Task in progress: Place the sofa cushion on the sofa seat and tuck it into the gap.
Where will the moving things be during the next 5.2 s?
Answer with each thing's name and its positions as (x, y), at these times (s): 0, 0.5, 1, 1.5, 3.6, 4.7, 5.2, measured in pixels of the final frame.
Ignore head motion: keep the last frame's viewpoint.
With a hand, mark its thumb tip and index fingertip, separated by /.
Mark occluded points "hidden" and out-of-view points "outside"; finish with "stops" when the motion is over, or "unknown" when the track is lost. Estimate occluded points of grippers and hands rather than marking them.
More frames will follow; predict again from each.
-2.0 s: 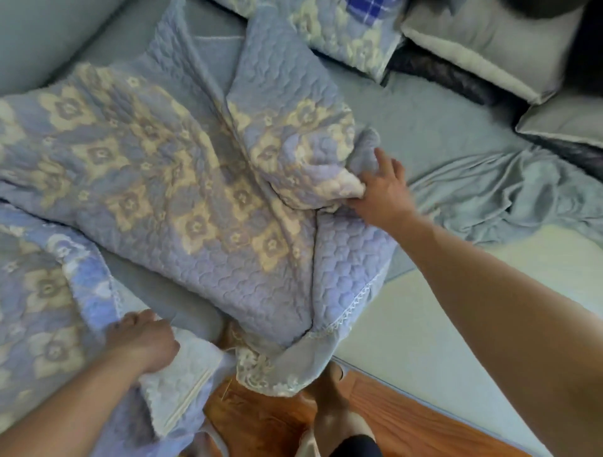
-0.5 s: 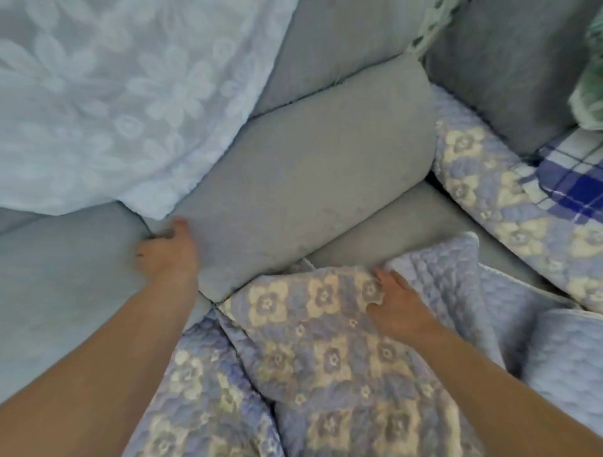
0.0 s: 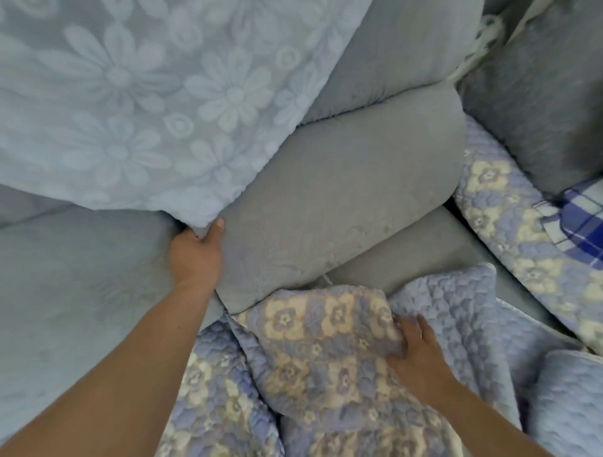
lavender floral quilted sofa cover: (377, 386) outside outside outside (339, 378) (323, 379) (323, 379)
gray wedge back cushion: (334, 193) (431, 294) hidden hidden hidden hidden hidden
gray elastic seat cover: (424, 250) (424, 250) (424, 250) (424, 250) (424, 250) outside outside
left hand: (220, 219)/(221, 232) (447, 426)/outside unknown
right hand: (386, 352)/(398, 314) (541, 434)/(542, 377) outside unknown

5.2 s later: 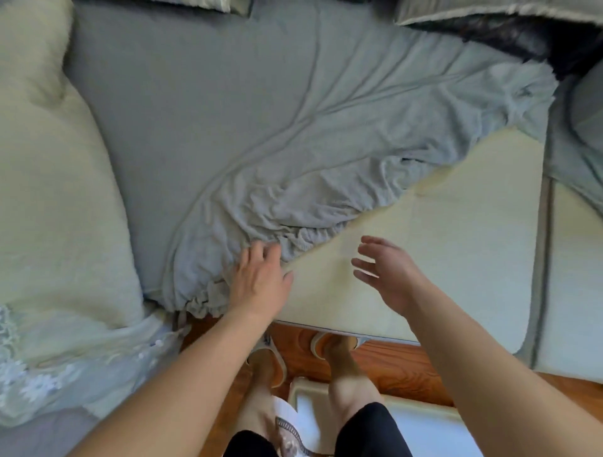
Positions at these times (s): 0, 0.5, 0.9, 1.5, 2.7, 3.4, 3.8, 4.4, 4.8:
gray elastic seat cover: (283, 151) (282, 163) hidden (485, 401) (364, 235) (296, 203) (249, 220) (256, 203) (295, 195)
left hand: (291, 272)/(277, 249) (292, 320)/(282, 337) (225, 395)/(221, 382) (250, 434)/(265, 368) (359, 453)/(351, 403) (204, 328)/(206, 320) unknown
right hand: (361, 248)/(359, 240) (348, 244)/(322, 255) (512, 280)/(472, 260) outside/(544, 304) (523, 345)/(527, 361) (322, 298)/(317, 282) (261, 274)/(264, 265) (257, 265)/(263, 262) (370, 328)/(371, 310)

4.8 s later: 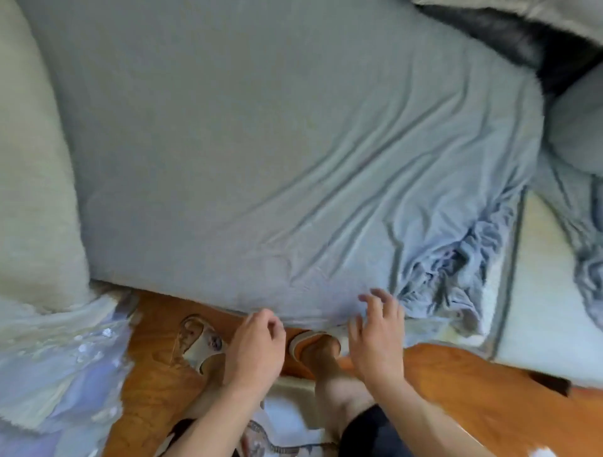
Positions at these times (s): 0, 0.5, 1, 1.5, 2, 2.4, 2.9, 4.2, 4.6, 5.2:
gray elastic seat cover: (292, 170) (390, 174) (446, 177) (487, 180) (424, 180) (405, 170) (412, 173) (442, 231) (434, 234) (430, 238)
left hand: (278, 318)/(281, 325) (441, 337)/(435, 313) (495, 322)/(474, 321) (528, 417)/(532, 382) (419, 335)/(401, 295) (407, 321)/(394, 300) (393, 330)/(385, 298) (518, 290)/(505, 280) (511, 289)/(509, 284) (513, 287)/(504, 276)
right hand: (359, 321)/(361, 302) (477, 301)/(476, 316) (529, 366)/(530, 355) (593, 316)/(563, 288) (525, 338)/(516, 340) (488, 322)/(496, 326) (508, 353)/(511, 353) (471, 347)/(469, 345) unknown

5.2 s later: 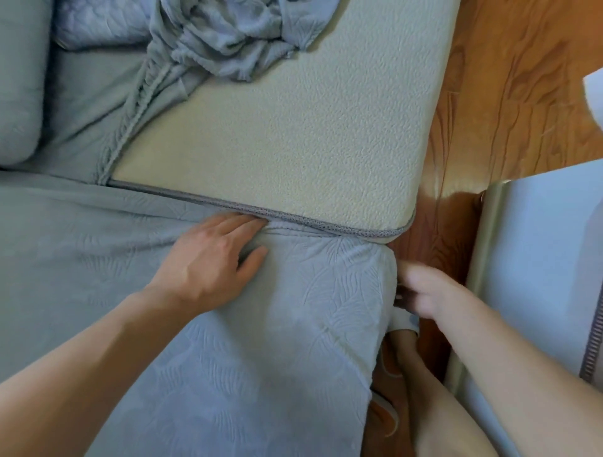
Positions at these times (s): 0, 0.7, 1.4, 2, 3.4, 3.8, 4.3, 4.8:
gray elastic seat cover: (217, 330) (176, 328) (207, 332) (157, 336) (170, 334) (168, 337) (166, 340) (161, 338)
cream sofa seat cushion: (217, 330) (189, 328) (215, 336) (175, 341) (187, 345) (185, 347) (186, 346) (180, 346)
left hand: (262, 243)/(257, 222) (263, 218)/(215, 243) (253, 219)/(250, 224) (132, 200)/(138, 211) (206, 208)/(180, 224) (171, 195)/(159, 208) (185, 216)/(177, 228) (192, 204)/(187, 223)
right hand: (377, 272)/(373, 275) (362, 258)/(343, 259) (356, 263)/(346, 265) (342, 272)/(333, 270) (346, 271)/(341, 278) (347, 270)/(341, 276) (347, 268)/(341, 279) (345, 267)/(344, 281)

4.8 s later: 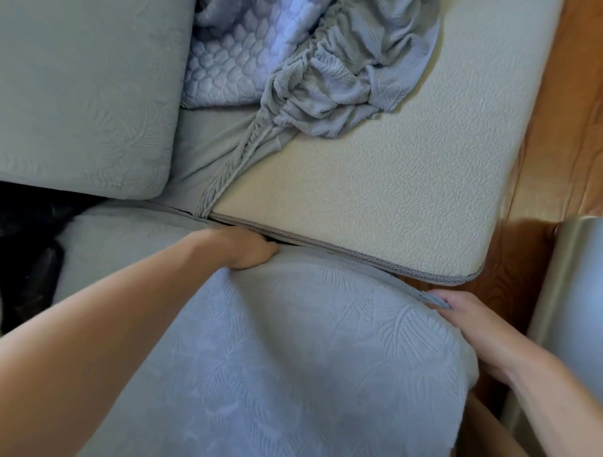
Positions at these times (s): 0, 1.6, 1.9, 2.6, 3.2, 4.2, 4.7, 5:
gray elastic seat cover: (254, 353) (259, 346) (272, 343) (222, 328) (194, 312) (193, 321) (229, 323) (228, 329)
cream sofa seat cushion: (254, 353) (259, 346) (272, 343) (222, 328) (193, 312) (193, 321) (229, 323) (228, 329)
left hand: (277, 238)/(270, 252) (293, 243)/(288, 241) (292, 252)/(291, 246) (236, 234)/(238, 245) (184, 205)/(189, 212) (237, 240)/(237, 245) (246, 249)/(240, 253) (245, 239)/(241, 244)

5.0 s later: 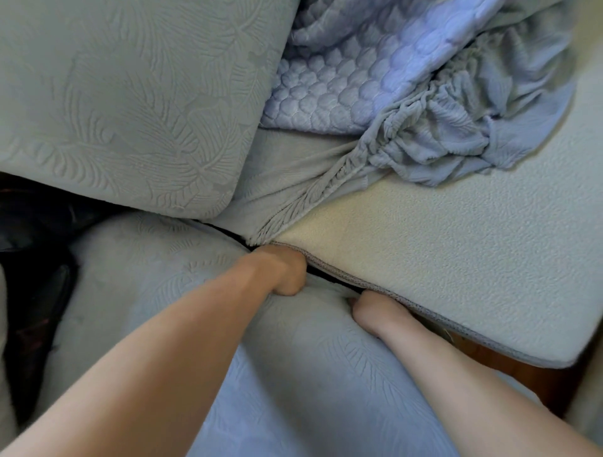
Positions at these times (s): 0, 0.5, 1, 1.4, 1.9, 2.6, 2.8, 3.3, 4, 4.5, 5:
gray elastic seat cover: (273, 377) (269, 380) (264, 385) (252, 379) (252, 374) (250, 372) (244, 375) (275, 396) (246, 382) (248, 382) (251, 371)
cream sofa seat cushion: (273, 377) (269, 380) (263, 384) (251, 378) (251, 374) (249, 372) (244, 375) (271, 396) (246, 382) (248, 382) (251, 371)
left hand: (302, 276)/(292, 278) (310, 293)/(297, 285) (313, 267)/(296, 276) (290, 259)/(275, 266) (236, 231)/(235, 236) (254, 244)/(249, 246) (264, 248)/(247, 253) (263, 330)/(262, 342) (249, 245)/(255, 248) (250, 240)/(242, 239) (249, 244)/(244, 251)
right hand: (355, 303)/(357, 313) (350, 318)/(356, 328) (348, 318)/(356, 332) (346, 304)/(358, 319) (347, 302)/(359, 322) (347, 304)/(360, 323) (346, 306)/(359, 327) (346, 313)/(362, 330) (335, 301)/(358, 318) (333, 300)/(357, 322) (349, 292)/(363, 314)

